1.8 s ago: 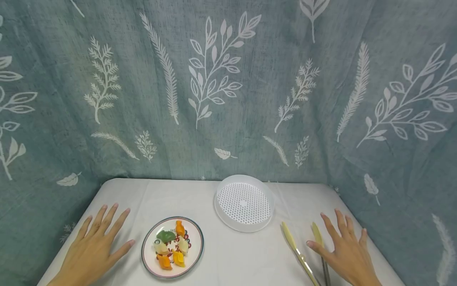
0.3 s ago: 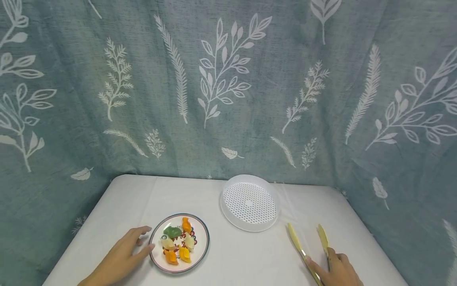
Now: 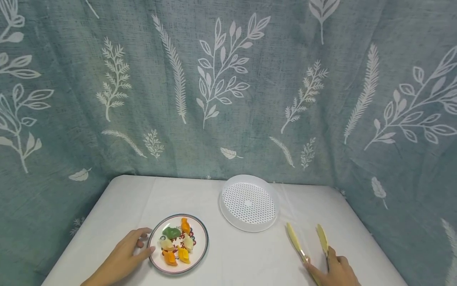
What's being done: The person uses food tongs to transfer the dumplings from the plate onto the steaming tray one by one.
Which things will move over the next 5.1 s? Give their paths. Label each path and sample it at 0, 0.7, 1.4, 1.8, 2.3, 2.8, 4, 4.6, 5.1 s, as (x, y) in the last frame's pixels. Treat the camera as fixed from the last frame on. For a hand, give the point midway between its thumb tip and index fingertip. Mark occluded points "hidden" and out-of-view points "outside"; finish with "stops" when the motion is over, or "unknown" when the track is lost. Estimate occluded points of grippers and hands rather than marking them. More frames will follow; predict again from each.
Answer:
metal food tongs with yellow tips: (316, 257) hidden hidden hidden (321, 251) (319, 246) (289, 239) (274, 243) (257, 248)

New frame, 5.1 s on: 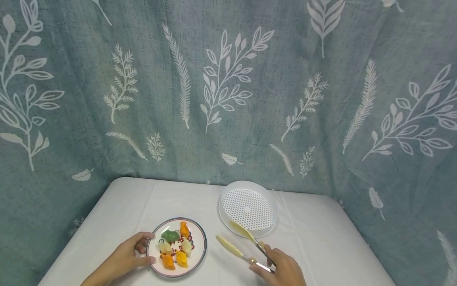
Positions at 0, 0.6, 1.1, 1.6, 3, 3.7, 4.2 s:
metal food tongs with yellow tips: (256, 253) (236, 264) (228, 268) (222, 266) (219, 263) (237, 247) (253, 229)
white dumpling: (186, 247) (186, 247) (186, 247) (186, 247) (186, 247) (205, 227) (224, 210)
right hand: (260, 253) (242, 263) (234, 266) (228, 263) (225, 262) (241, 244) (258, 230)

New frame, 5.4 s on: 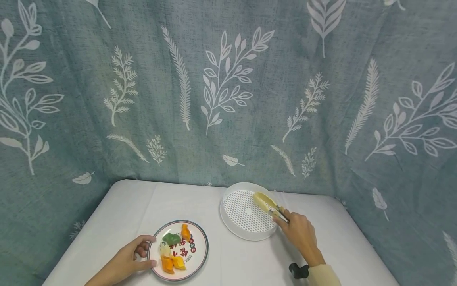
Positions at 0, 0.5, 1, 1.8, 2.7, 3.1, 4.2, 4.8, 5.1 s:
metal food tongs with yellow tips: (276, 212) (276, 211) (277, 211) (264, 218) (232, 240) (223, 248) (214, 248) (218, 245) (226, 240)
orange dumpling: (186, 233) (186, 233) (186, 233) (186, 233) (186, 233) (186, 233) (186, 233) (188, 228) (195, 221)
right hand: (283, 212) (282, 211) (283, 212) (270, 218) (239, 240) (229, 246) (223, 246) (226, 244) (233, 239)

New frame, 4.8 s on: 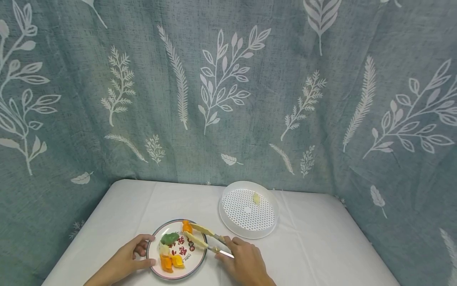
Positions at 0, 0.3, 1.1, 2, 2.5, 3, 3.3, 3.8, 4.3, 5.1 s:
metal food tongs with yellow tips: (216, 244) (224, 239) (258, 219) (264, 212) (264, 212) (264, 212) (264, 212) (259, 218) (244, 234) (229, 262)
orange dumpling: (187, 227) (194, 220) (230, 197) (245, 195) stops
right hand: (225, 242) (231, 237) (262, 219) (271, 213) (270, 213) (270, 213) (270, 212) (264, 218) (250, 233) (236, 259)

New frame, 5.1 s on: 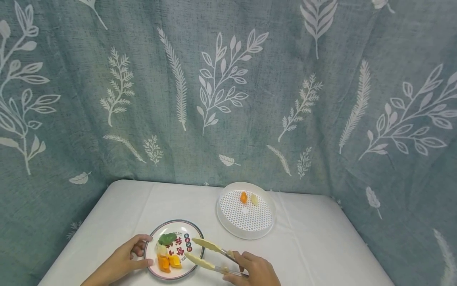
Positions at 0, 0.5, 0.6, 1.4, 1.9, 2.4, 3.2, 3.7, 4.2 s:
metal food tongs with yellow tips: (226, 262) (219, 272) (219, 272) (213, 268) (211, 267) (228, 249) (244, 233) (255, 224) (255, 214)
yellow dumpling: (175, 261) (175, 261) (175, 261) (175, 261) (175, 260) (192, 233) (212, 212) (226, 202) (232, 196)
right hand: (233, 259) (227, 268) (226, 269) (219, 266) (216, 264) (233, 247) (250, 231) (259, 222) (260, 213)

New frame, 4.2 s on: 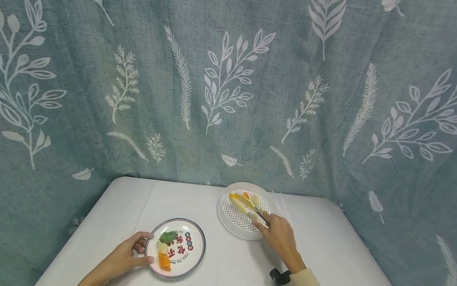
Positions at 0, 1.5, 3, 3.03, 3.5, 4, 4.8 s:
metal food tongs with yellow tips: (256, 214) (256, 212) (219, 236) (219, 237) (209, 244) (205, 246) (204, 247)
right hand: (262, 214) (263, 212) (225, 237) (225, 237) (216, 245) (212, 246) (212, 245)

